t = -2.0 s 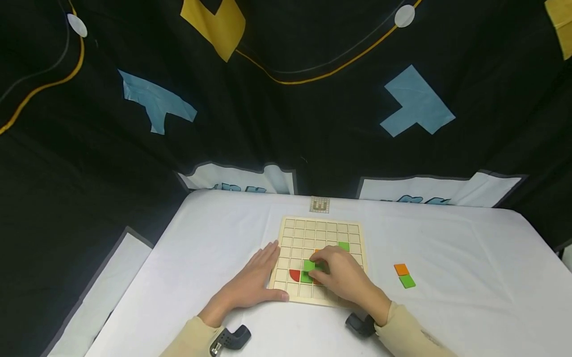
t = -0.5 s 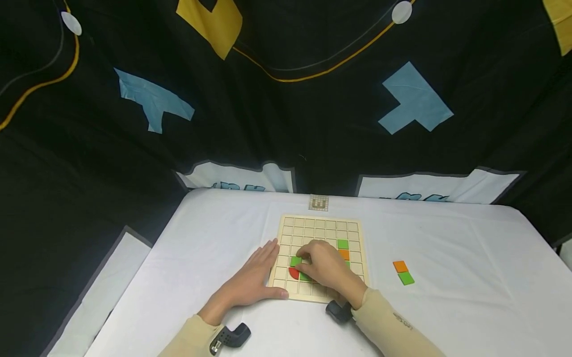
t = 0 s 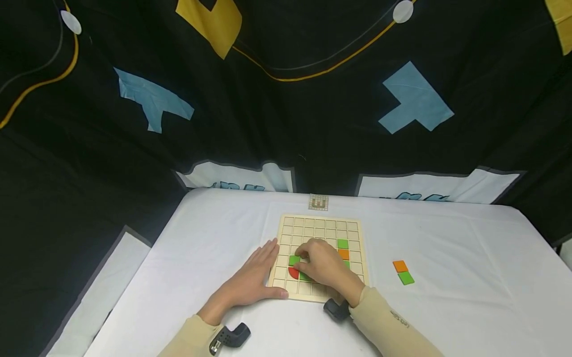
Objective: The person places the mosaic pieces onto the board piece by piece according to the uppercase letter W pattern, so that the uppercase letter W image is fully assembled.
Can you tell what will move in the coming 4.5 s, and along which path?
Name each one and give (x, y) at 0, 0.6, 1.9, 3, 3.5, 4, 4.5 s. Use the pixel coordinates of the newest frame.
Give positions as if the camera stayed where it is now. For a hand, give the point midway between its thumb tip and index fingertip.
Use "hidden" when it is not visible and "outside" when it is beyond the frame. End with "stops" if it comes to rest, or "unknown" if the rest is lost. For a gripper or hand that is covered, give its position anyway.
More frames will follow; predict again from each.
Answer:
right hand: (288, 260) (288, 261) (342, 263) (387, 264) (391, 266) (385, 264) (384, 265)

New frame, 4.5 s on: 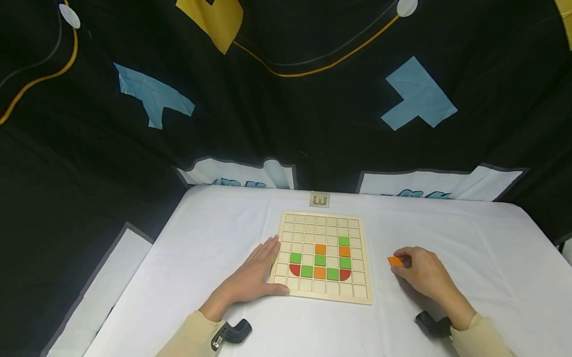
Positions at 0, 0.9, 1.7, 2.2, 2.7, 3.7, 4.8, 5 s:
orange square mosaic tile: (395, 262) (391, 261) (378, 252) (362, 247) (345, 247) (314, 244) (299, 246) (298, 246)
right hand: (385, 262) (384, 262) (371, 253) (356, 248) (339, 247) (307, 245) (293, 246) (293, 245)

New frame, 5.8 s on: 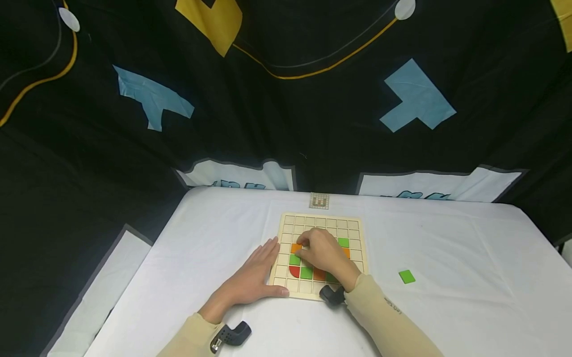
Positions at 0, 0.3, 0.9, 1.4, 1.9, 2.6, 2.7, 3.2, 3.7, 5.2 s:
right hand: (290, 247) (290, 248) (302, 244) (321, 248) (349, 259) (382, 271) (384, 272) (394, 274) (399, 274) (393, 268)

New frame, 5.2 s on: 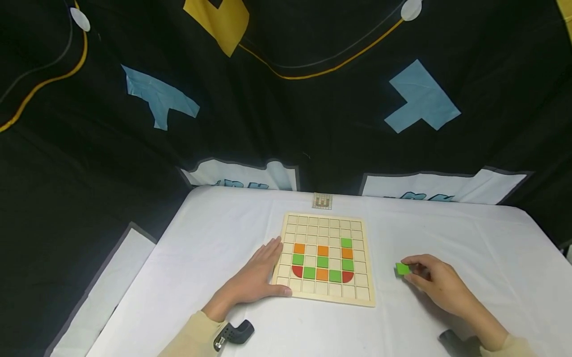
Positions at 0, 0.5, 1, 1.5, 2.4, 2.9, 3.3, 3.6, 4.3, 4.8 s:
green square mosaic tile: (403, 269) (389, 263) (374, 260) (357, 256) (331, 246) (318, 242) (312, 239) (308, 237) (302, 236) (302, 236)
right hand: (396, 269) (382, 263) (367, 260) (350, 256) (324, 247) (311, 243) (305, 239) (300, 237) (295, 234) (295, 235)

